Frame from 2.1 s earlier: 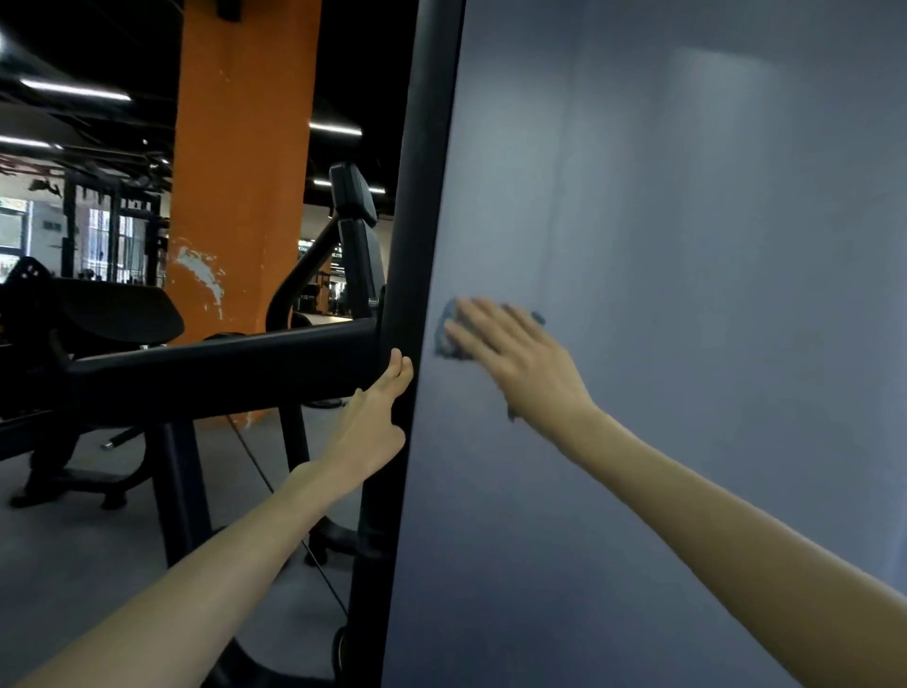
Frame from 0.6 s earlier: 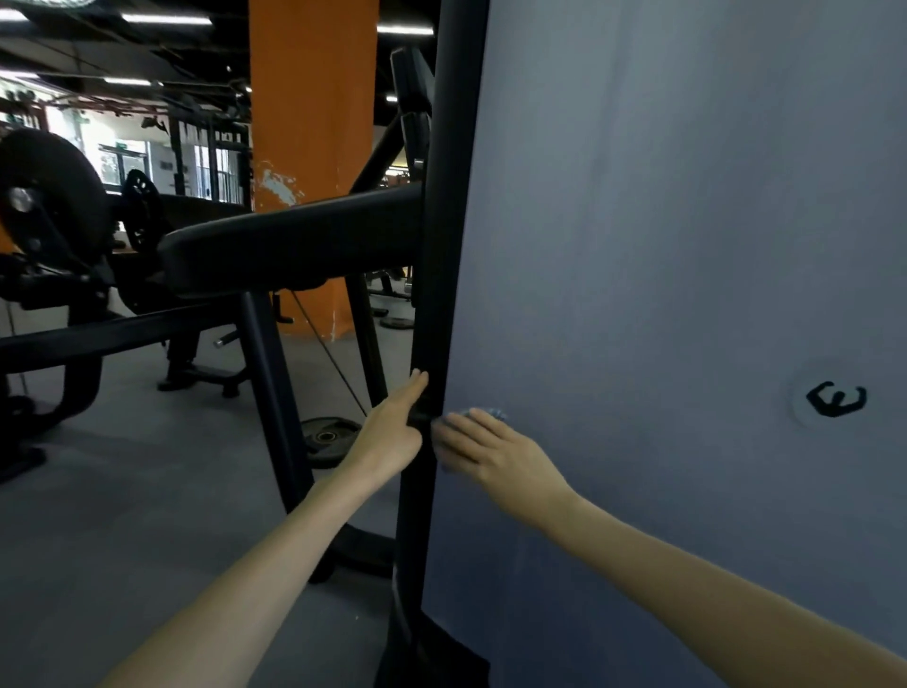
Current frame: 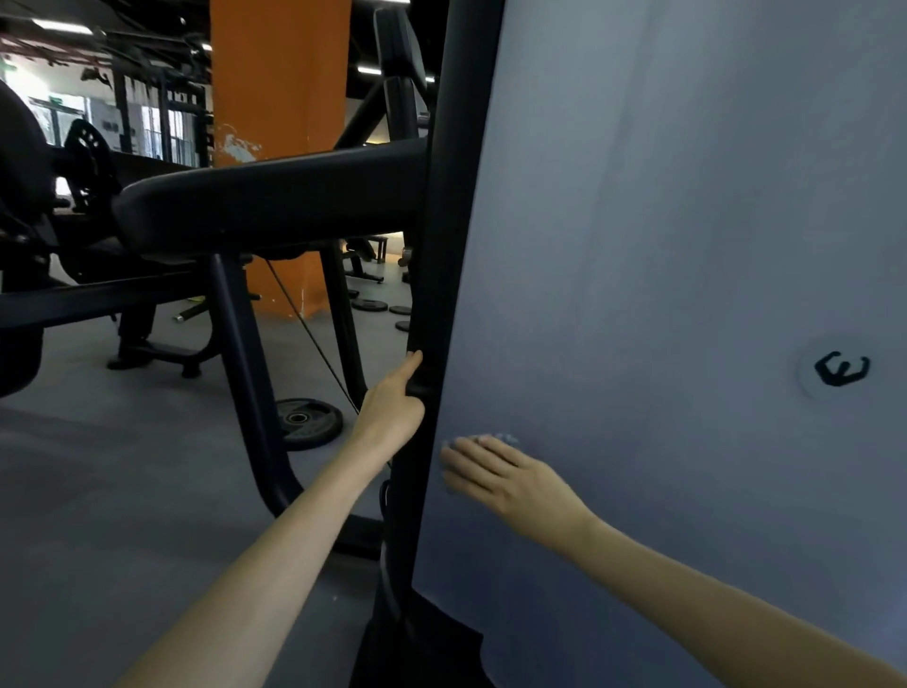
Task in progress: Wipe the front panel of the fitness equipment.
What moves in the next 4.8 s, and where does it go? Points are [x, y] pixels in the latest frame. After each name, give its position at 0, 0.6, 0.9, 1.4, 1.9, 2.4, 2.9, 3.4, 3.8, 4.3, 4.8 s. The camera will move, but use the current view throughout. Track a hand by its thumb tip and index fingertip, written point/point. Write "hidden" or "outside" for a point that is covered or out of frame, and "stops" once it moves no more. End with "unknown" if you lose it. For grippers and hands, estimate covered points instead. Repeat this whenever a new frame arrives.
blue cleaning cloth: [482, 444] [491, 476] [502, 375] [464, 558] [501, 566] [466, 568] [441, 568] [470, 526] [489, 528] outside [501, 597]
left hand: [406, 406]/[419, 341] [411, 491]/[412, 429] [399, 521]/[412, 449] [415, 530]/[418, 452] [418, 530]/[417, 451] [407, 536]/[421, 456] [405, 537]/[417, 454] [410, 534]/[417, 452] [419, 534]/[416, 453] [432, 531]/[417, 452] [408, 522]/[417, 451]
right hand: [514, 488]/[463, 456] [512, 510]/[461, 485] [534, 402]/[483, 364] [498, 585]/[441, 554] [526, 574]/[488, 556] [492, 607]/[445, 571] [454, 605]/[416, 568] [472, 566]/[435, 532] [507, 544]/[466, 524] outside [525, 614]/[485, 593]

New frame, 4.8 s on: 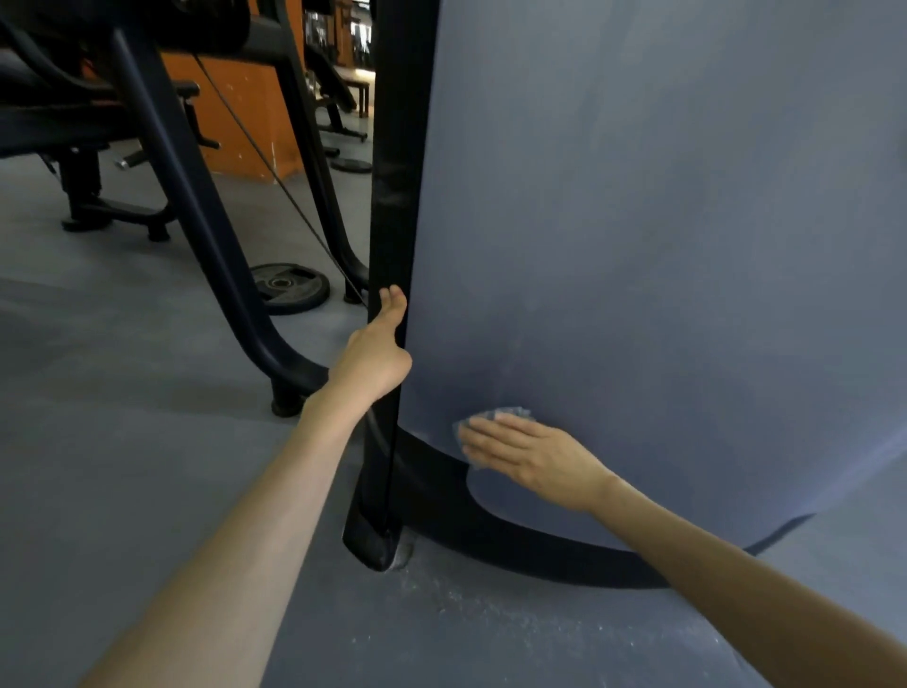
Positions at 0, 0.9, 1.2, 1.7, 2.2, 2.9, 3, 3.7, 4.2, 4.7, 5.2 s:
blue cleaning cloth: [489, 427] outside hidden hidden hidden hidden hidden outside outside outside outside
left hand: [387, 353]/[396, 277] outside outside outside outside outside outside outside outside outside outside
right hand: [513, 441]/[473, 424] outside unknown

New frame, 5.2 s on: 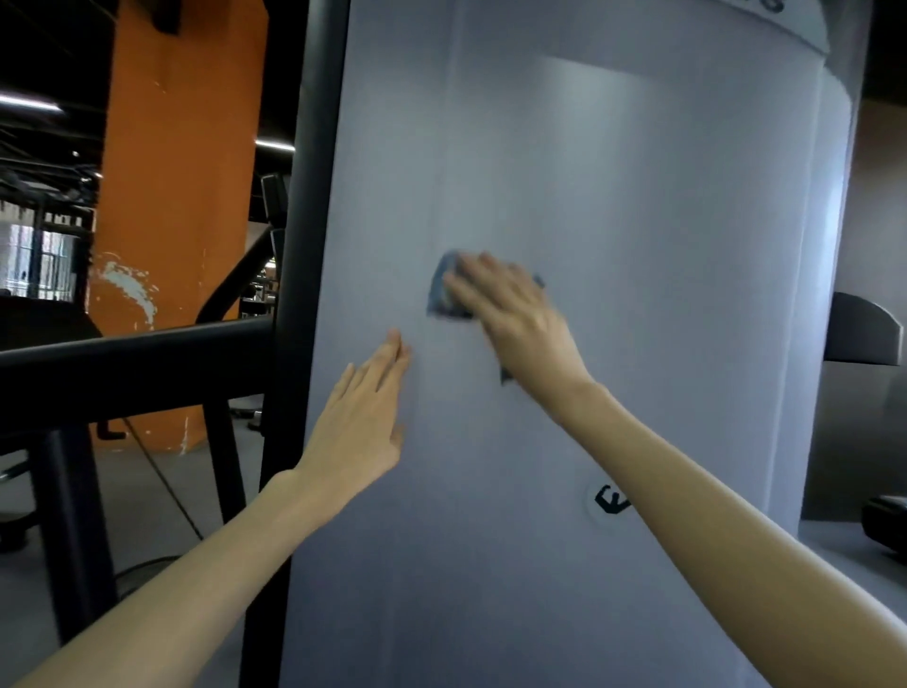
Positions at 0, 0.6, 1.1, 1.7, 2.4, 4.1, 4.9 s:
blue cleaning cloth: [462, 289] [412, 495] [496, 419] [495, 496] [546, 534] [592, 675] outside
left hand: [398, 418]/[407, 335] [362, 505]/[369, 422] [367, 556]/[388, 462] [363, 674]/[376, 577] outside/[375, 637] stops
right hand: [496, 323]/[463, 271] [437, 504]/[398, 494] [544, 453]/[500, 405] [540, 516]/[492, 481] [572, 559]/[553, 520] outside/[619, 679] outside

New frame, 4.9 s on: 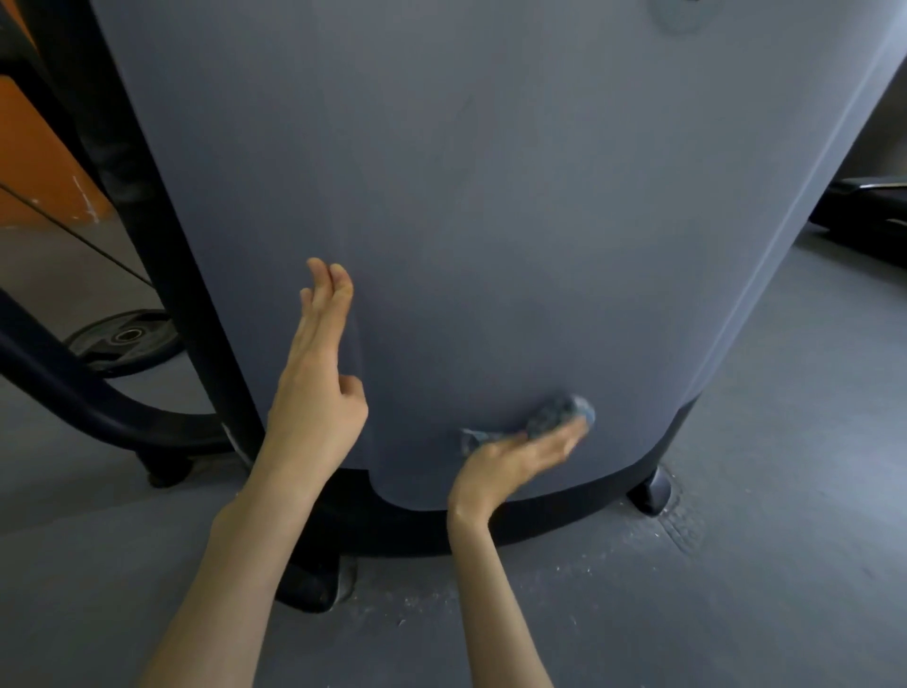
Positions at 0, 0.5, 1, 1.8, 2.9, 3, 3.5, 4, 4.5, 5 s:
blue cleaning cloth: [550, 420] [544, 412] [538, 403] [461, 377] [394, 392] [390, 458] [484, 474] [484, 462] [520, 249] outside

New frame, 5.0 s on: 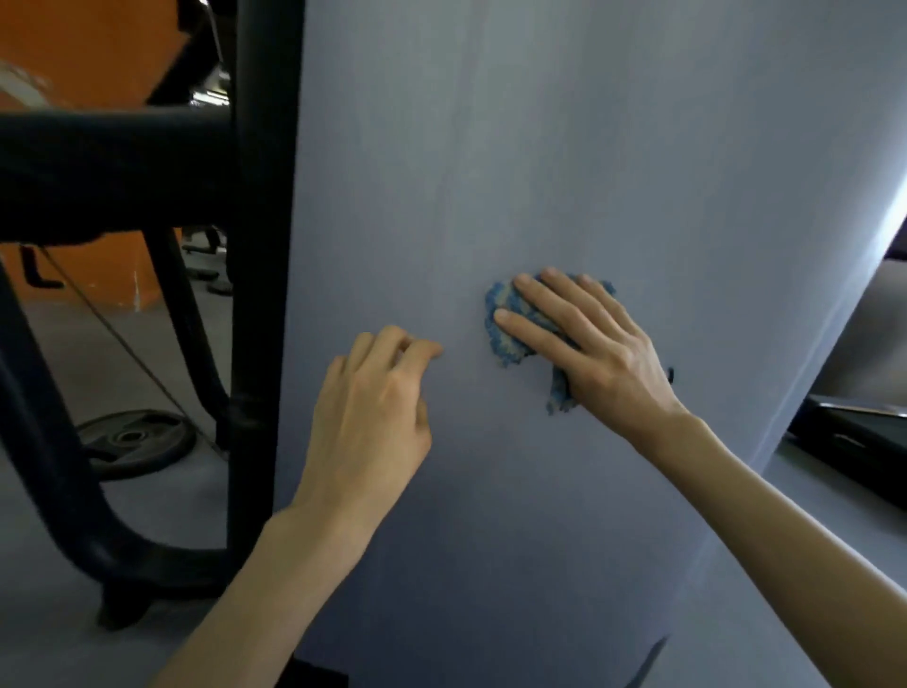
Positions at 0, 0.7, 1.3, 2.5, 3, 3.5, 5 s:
blue cleaning cloth: [536, 323] outside outside outside outside outside outside
left hand: [389, 406]/[428, 355] outside outside outside outside outside outside
right hand: [561, 319]/[514, 299] outside outside outside outside outside outside

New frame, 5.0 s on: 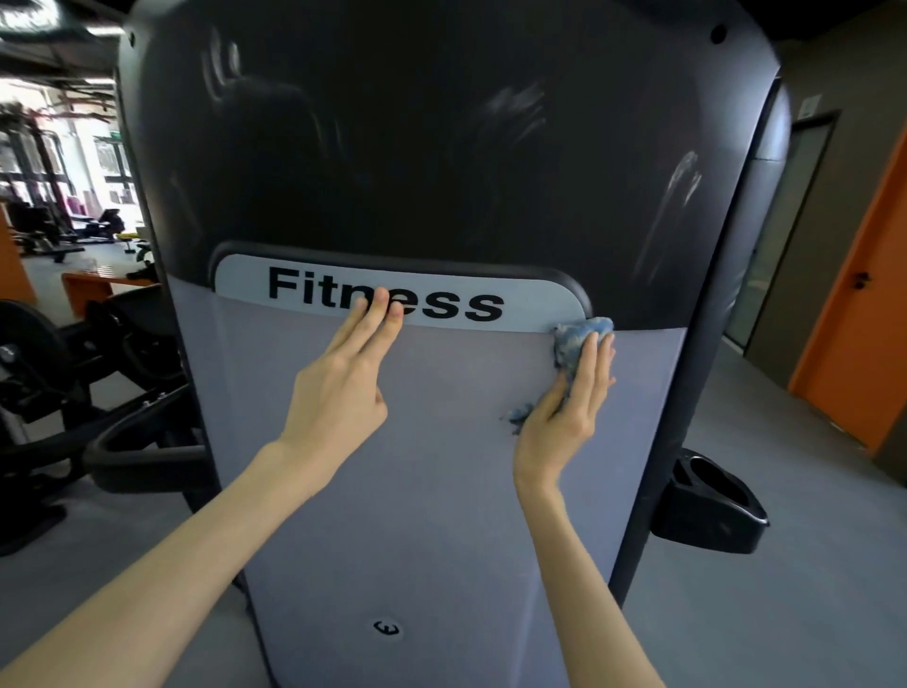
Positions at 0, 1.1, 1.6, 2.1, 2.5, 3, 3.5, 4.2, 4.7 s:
blue cleaning cloth: [574, 352] [448, 383] [407, 376] [415, 336] [414, 376] [392, 520] [499, 501] [498, 413] [470, 495]
left hand: [358, 381]/[394, 302] [325, 415]/[338, 327] [307, 406]/[340, 325] [306, 400]/[345, 326] [312, 401]/[344, 325] [301, 402]/[342, 327] [318, 409]/[340, 331] stops
right hand: [567, 374]/[592, 340] [475, 388]/[430, 370] [425, 386]/[389, 374] [418, 362]/[396, 335] [433, 394]/[387, 376] [409, 541]/[402, 539] [515, 502]/[474, 511] [508, 431]/[470, 411] [472, 502]/[449, 503]

